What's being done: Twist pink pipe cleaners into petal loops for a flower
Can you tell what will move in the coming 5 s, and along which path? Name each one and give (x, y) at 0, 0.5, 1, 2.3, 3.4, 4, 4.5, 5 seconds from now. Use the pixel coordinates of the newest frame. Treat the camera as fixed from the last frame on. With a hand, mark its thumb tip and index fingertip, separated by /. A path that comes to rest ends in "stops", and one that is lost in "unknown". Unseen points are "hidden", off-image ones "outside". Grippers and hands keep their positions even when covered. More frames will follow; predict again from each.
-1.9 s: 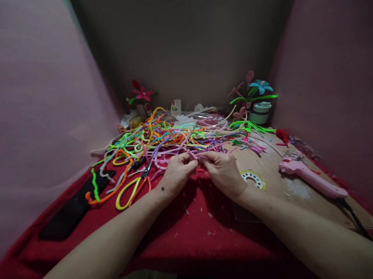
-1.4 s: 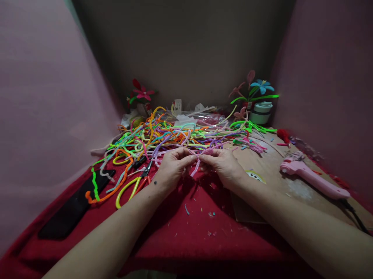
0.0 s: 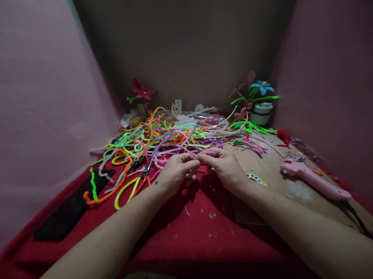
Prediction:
pink pipe cleaner petal: (201, 155) (201, 157) (200, 156) (205, 154) (204, 153) (204, 154) (207, 154) (209, 151)
left hand: (201, 163)/(198, 167) (203, 163)/(199, 167) (199, 161)/(194, 166) (201, 162)/(201, 164) (201, 159)/(199, 161) (200, 157)/(200, 159) (203, 162)/(199, 165) (203, 160)/(197, 167)
right hand: (199, 156)/(197, 158) (202, 148)/(197, 160) (205, 149)/(200, 157) (200, 158)/(199, 161) (201, 159)/(200, 158) (200, 159)/(201, 161) (200, 158)/(202, 161) (204, 156)/(205, 158)

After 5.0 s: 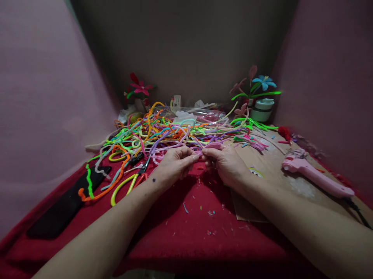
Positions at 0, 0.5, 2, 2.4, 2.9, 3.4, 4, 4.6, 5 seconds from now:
pink pipe cleaner petal: (209, 147) (209, 148) (206, 150) (206, 149) (204, 149) (203, 145) (194, 151) (193, 161) (194, 164)
left hand: (202, 156)/(196, 163) (195, 152)/(192, 159) (204, 159)/(202, 157) (201, 156)/(199, 155) (202, 157)/(200, 156) (201, 157)/(199, 153) (199, 155)/(198, 156) (196, 151)/(194, 157) (193, 153)/(193, 161)
right hand: (203, 152)/(204, 154) (205, 149)/(206, 153) (201, 157)/(200, 160) (201, 157)/(200, 158) (201, 156)/(201, 160) (197, 152)/(196, 157) (195, 161)/(199, 168) (192, 165)/(202, 173) (192, 170)/(200, 174)

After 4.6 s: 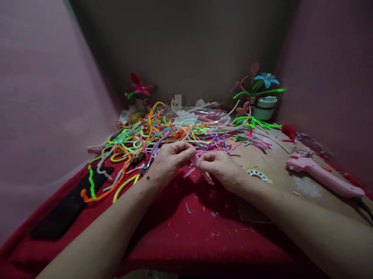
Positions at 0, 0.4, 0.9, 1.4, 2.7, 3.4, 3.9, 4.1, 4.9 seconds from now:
pink pipe cleaner petal: (195, 160) (196, 164) (195, 164) (197, 164) (201, 152) (205, 152) (205, 150) (205, 149) (208, 148)
left hand: (197, 150)/(196, 157) (195, 152)/(195, 161) (197, 154)/(196, 161) (201, 158)/(196, 162) (200, 158)/(197, 161) (196, 161)/(197, 164) (199, 154)/(197, 160) (200, 158)/(199, 160) (201, 159)/(199, 165)
right hand: (194, 165)/(204, 173) (194, 170)/(203, 174) (195, 171)/(203, 175) (196, 171)/(204, 176) (202, 163)/(203, 164) (201, 159)/(201, 163) (201, 155)/(200, 158) (200, 155)/(200, 158) (201, 155)/(203, 159)

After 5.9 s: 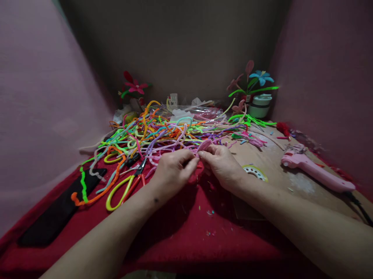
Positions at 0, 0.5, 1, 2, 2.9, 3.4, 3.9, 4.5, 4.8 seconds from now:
pink pipe cleaner petal: (203, 146) (204, 144) (202, 144) (205, 147) (205, 125) (252, 143) stops
left hand: (197, 159)/(195, 168) (200, 160)/(197, 167) (199, 157)/(193, 167) (194, 165)/(197, 173) (204, 128)/(200, 138) (233, 122)/(231, 124) (182, 139)/(183, 143) (173, 141)/(175, 145) (162, 124)/(163, 127)
right hand: (198, 152)/(199, 157) (197, 150)/(200, 155) (195, 152)/(199, 158) (199, 149)/(200, 154) (180, 181)/(185, 186) (177, 197)/(179, 198) (179, 201)/(189, 202) (180, 188)/(186, 192) (195, 151)/(197, 145)

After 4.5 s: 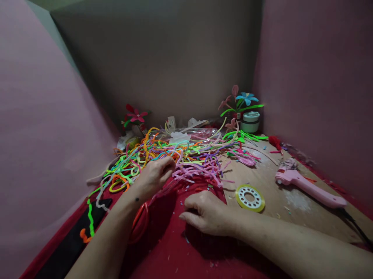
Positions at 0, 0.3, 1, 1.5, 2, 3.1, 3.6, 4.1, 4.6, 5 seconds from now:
short pink pipe cleaner: hidden (195, 169) (211, 148) (231, 142) hidden (233, 183) stops
pink pipe cleaner piece: hidden hidden hidden (195, 177) (173, 168) (172, 166) (176, 174) (173, 170) (176, 176) (177, 182)
left hand: (173, 169)/(175, 172) (162, 156)/(163, 158) (188, 178)/(187, 183) (191, 180)/(189, 188) (173, 170)/(169, 180) (168, 165)/(170, 175) (174, 175)/(177, 179) (175, 168)/(173, 175) (159, 166)/(158, 172) (136, 217)/(136, 213)
right hand: (182, 217)/(189, 220) (193, 177)/(195, 170) (211, 150)/(208, 157) (232, 130)/(223, 142) (243, 124)/(235, 130) (185, 176)/(177, 161) (182, 178)/(177, 183) (176, 175)/(173, 185) (181, 180)/(177, 185) (181, 183)/(175, 187)

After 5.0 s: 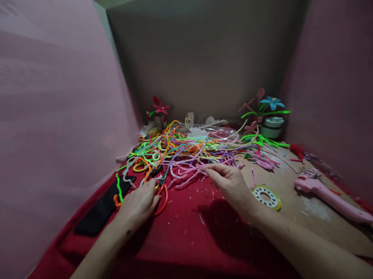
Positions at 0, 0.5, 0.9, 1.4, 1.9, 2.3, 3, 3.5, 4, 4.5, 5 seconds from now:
scissors with yellow and red handles: (158, 191) (145, 190) (182, 197) (184, 196) (183, 195) (180, 192) (177, 196) (171, 191) (156, 196) (155, 194) (153, 190)
pink pipe cleaner piece: (201, 167) (203, 167) (204, 167) (204, 169) (204, 170) (206, 174) (204, 180) (201, 180) (199, 180) (200, 182) (199, 178)
left hand: (157, 194)/(156, 191) (143, 200)/(144, 186) (170, 204)/(179, 189) (169, 201)/(179, 187) (168, 202)/(180, 188) (164, 201)/(177, 188) (160, 209)/(174, 195) (165, 199)/(171, 186) (150, 203)/(154, 190) (155, 197)/(153, 196) (196, 186)/(199, 189)
right hand: (206, 169)/(199, 172) (206, 169)/(203, 176) (206, 169)/(201, 174) (207, 172)/(202, 175) (205, 172)/(207, 178) (207, 176)/(209, 180) (207, 180)/(208, 183) (202, 181)/(208, 185) (201, 180)/(204, 186) (201, 181)/(202, 185) (203, 177)/(206, 184)

